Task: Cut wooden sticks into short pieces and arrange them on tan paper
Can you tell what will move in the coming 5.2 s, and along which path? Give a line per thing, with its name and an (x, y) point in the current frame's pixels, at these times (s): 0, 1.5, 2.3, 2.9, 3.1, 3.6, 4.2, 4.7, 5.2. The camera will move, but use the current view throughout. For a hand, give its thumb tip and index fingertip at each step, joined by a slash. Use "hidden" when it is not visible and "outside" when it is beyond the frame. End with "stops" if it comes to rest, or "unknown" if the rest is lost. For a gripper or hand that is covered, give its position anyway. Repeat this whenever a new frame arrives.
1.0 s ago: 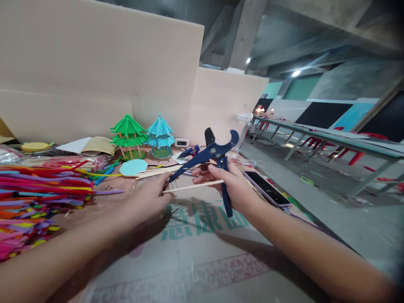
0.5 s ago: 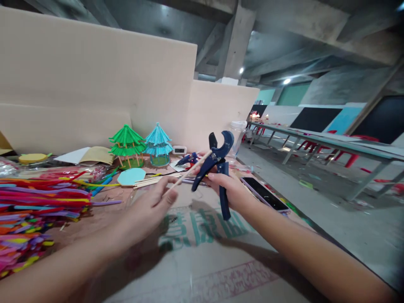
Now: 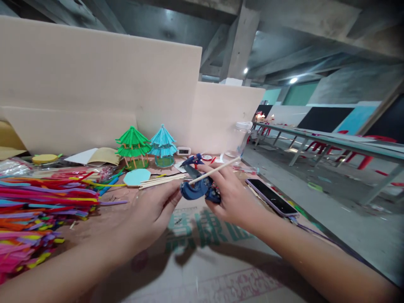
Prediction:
blue ratchet cutter: (199, 187) (197, 196) (198, 197) (199, 201) (196, 195) (188, 197) (188, 186) (182, 196) (182, 197)
wooden stick: (208, 173) (221, 191) (221, 192) (228, 196) (217, 189) (203, 189) (192, 170) (182, 180) (157, 212)
left hand: (181, 192)/(192, 189) (177, 205)/(185, 217) (178, 207)/(180, 223) (177, 208)/(185, 222) (175, 204)/(177, 219) (196, 207)/(192, 182) (174, 175)/(180, 165) (170, 165)/(190, 172) (168, 204)/(191, 175)
right hand: (209, 194)/(196, 169) (208, 200)/(195, 178) (208, 198)/(197, 181) (212, 199)/(202, 188) (212, 200)/(202, 189) (192, 206)/(193, 192) (192, 199)/(198, 191) (186, 212)/(191, 203) (183, 227)/(193, 218)

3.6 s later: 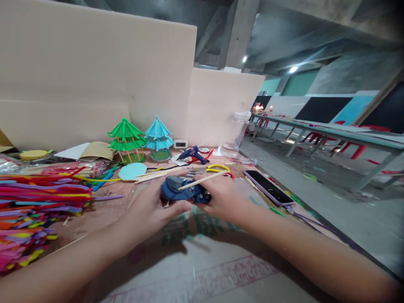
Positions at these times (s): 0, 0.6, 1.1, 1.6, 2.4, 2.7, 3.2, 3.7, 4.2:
blue ratchet cutter: (184, 190) (185, 178) (179, 189) (178, 191) (181, 175) (199, 163) (195, 161) (189, 185) (186, 189)
wooden stick: (199, 181) (187, 162) (175, 173) (147, 207) (146, 208) (137, 205) (165, 191) hidden hidden
short wooden stick piece: hidden hidden hidden hidden hidden hidden (168, 159) (176, 171) (189, 203)
left hand: (191, 200)/(187, 174) (167, 167)/(176, 158) (162, 157)/(185, 164) (159, 198)/(186, 166) (177, 179)/(185, 157) (165, 185)/(176, 151) (172, 198)/(189, 162) (170, 195)/(191, 168) (180, 218)/(199, 212)
right hand: (188, 199)/(189, 184) (189, 192)/(195, 183) (183, 205)/(187, 196) (179, 219)/(189, 211) (179, 198)/(190, 206) (194, 189)/(184, 184) (191, 181)/(193, 175) (191, 198)/(196, 175) (188, 190)/(177, 183)

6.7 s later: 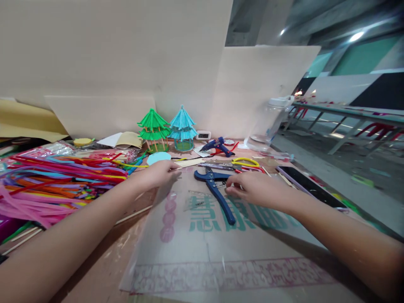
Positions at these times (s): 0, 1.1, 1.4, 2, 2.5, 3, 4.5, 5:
blue ratchet cutter: (212, 181) (212, 181) (212, 181) (212, 181) (217, 182) (204, 189) (206, 195) (205, 195)
wooden stick: (179, 169) (178, 175) (178, 175) (178, 175) (183, 175) hidden (215, 171) (215, 171)
wooden stick: (133, 215) hidden hidden (186, 157) hidden hidden hidden hidden
right hand: (228, 188)/(231, 194) (229, 189)/(230, 194) (229, 190)/(231, 196) (221, 188)/(225, 181) (230, 199)/(221, 173) (233, 193)/(220, 184) (228, 202)/(212, 187) (227, 201)/(213, 185)

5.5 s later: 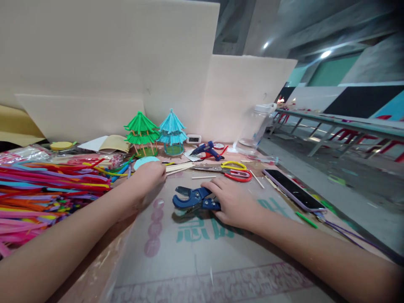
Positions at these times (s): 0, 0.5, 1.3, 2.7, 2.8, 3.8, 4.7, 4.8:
blue ratchet cutter: (194, 199) (215, 175) (213, 179) (217, 186) (218, 187) (218, 183) stops
wooden stick: (179, 169) (187, 140) (215, 150) (251, 186) (251, 188) (248, 176) (248, 176) (246, 174)
left hand: (172, 175)/(169, 169) (182, 159)/(187, 162) (199, 181)/(195, 185) (190, 183)/(206, 190) (189, 183)/(207, 189) (190, 186)/(210, 188) (189, 189)/(209, 196) (186, 188)/(207, 194)
right hand: (215, 207)/(201, 189) (212, 191)/(209, 168) (211, 201)/(203, 178) (231, 190)/(223, 163) stops

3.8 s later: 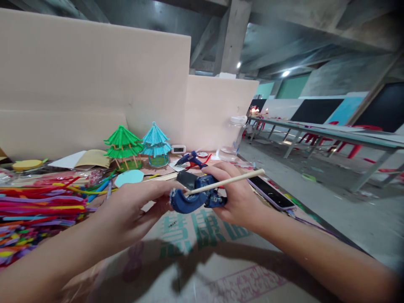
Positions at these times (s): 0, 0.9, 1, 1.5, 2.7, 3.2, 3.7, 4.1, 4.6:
blue ratchet cutter: (196, 193) (196, 193) (196, 192) (194, 193) (195, 201) (195, 202) (194, 204) (184, 210) (184, 205)
wooden stick: (218, 184) (218, 184) (216, 182) (216, 184) (230, 202) (207, 210) (180, 219) (157, 228) (153, 224)
left hand: (167, 198)/(184, 199) (166, 202)/(184, 206) (164, 201)/(183, 205) (164, 202)/(180, 204) (170, 208)/(188, 208) unknown
right hand: (212, 197)/(200, 173) (213, 197)/(200, 173) (212, 196)/(200, 173) (212, 197)/(199, 174) (210, 197)/(200, 177) (210, 196)/(200, 178) (211, 198)/(200, 184) (189, 231)/(180, 215) (187, 231)/(190, 223)

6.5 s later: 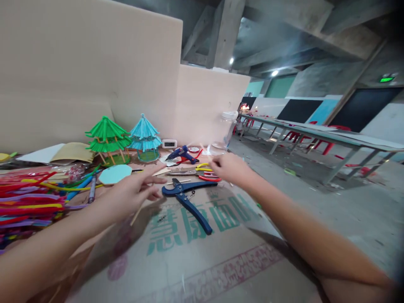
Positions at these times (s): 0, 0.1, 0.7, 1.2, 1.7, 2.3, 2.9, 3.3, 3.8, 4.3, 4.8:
blue ratchet cutter: (181, 193) (181, 193) (181, 193) (177, 200) (169, 210) (171, 209) (188, 181) (184, 187) (180, 194) (182, 174) (191, 161)
wooden stick: (137, 214) (130, 204) (171, 183) (191, 174) (178, 186) stops
short wooden stick piece: (211, 161) (219, 161) (226, 171) (232, 180) stops
wooden stick: hidden hidden hidden hidden hidden (155, 174) (157, 139) (166, 134) (190, 161) (148, 112) (148, 135)
left hand: (162, 188)/(167, 166) (156, 179)/(157, 160) (159, 176)/(167, 170) (191, 174)/(192, 168) (144, 175)/(142, 171) (145, 181)/(144, 175) (154, 166)/(157, 163) (155, 163)/(162, 164) (168, 192)/(169, 191) (140, 149)/(145, 148) (157, 167)/(154, 167)
right hand: (209, 168)/(212, 178) (220, 169)/(227, 175) (189, 205)/(189, 181) (191, 213)/(183, 194) (191, 208)/(177, 200) (189, 212)/(174, 198) (188, 190)/(182, 172) (182, 202)/(175, 184) (179, 217)/(168, 190) (187, 193)/(182, 178) (185, 184)/(186, 173)

